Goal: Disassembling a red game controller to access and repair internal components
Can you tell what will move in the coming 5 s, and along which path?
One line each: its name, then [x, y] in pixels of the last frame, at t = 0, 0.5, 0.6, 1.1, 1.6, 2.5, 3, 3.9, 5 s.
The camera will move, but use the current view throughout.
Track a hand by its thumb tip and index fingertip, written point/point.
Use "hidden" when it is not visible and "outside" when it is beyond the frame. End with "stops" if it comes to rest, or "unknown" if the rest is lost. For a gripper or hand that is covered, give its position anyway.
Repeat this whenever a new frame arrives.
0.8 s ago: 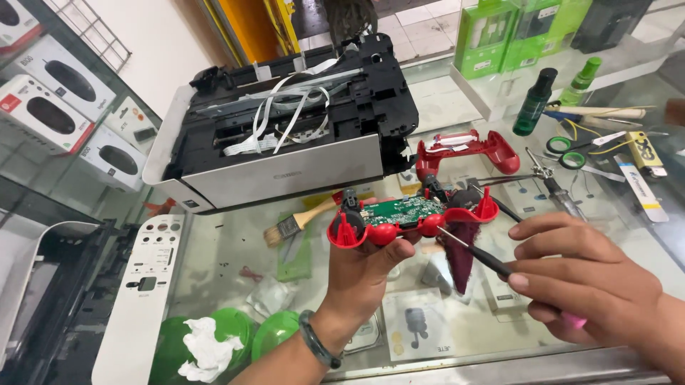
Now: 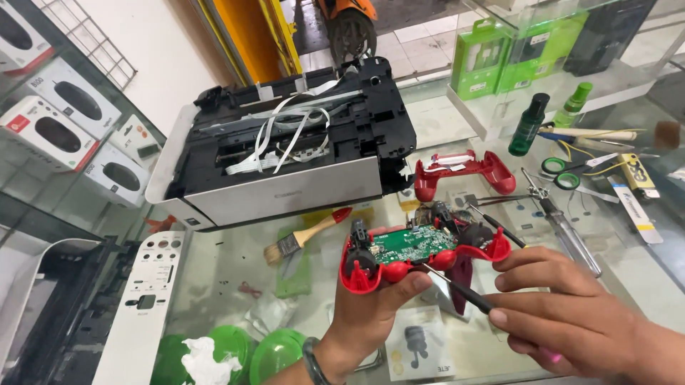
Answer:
opened red game controller with green circuit board: [420, 246] [419, 250] [419, 252] [417, 257] [421, 262] [424, 274] [422, 244] [423, 229] [451, 258]
black screwdriver with pink cap: [491, 310] [501, 318] [502, 320] [506, 325] [516, 343] [567, 290] [502, 226] [521, 212] [572, 221]
left hand: [424, 276]/[393, 233] [424, 280]/[392, 228] [425, 280]/[392, 230] [423, 291]/[385, 230] [428, 295]/[385, 230] [430, 301]/[386, 257] [420, 267]/[395, 212] [396, 249]/[382, 221] [389, 257]/[412, 238]
right hand: [518, 346]/[491, 314] [517, 347]/[507, 321] [516, 348]/[508, 322] [534, 366]/[516, 339] [520, 370]/[522, 355] [628, 351]/[611, 316] [491, 242]/[491, 241] [491, 250]/[518, 244] [528, 252]/[554, 230]

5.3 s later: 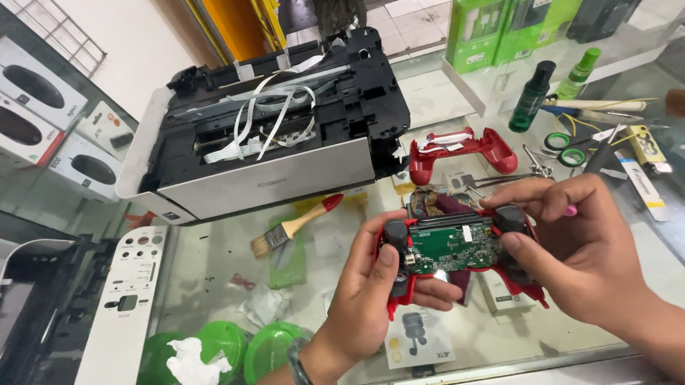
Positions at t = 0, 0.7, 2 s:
opened red game controller with green circuit board: [455, 248] [455, 227] [447, 229]
black screwdriver with pink cap: [595, 165] [630, 171] [586, 173]
left hand: [389, 248]/[406, 221] [404, 252]/[404, 222] [397, 248]/[401, 226]
right hand: [514, 237]/[552, 218] [510, 236]/[559, 227] [505, 237]/[531, 223]

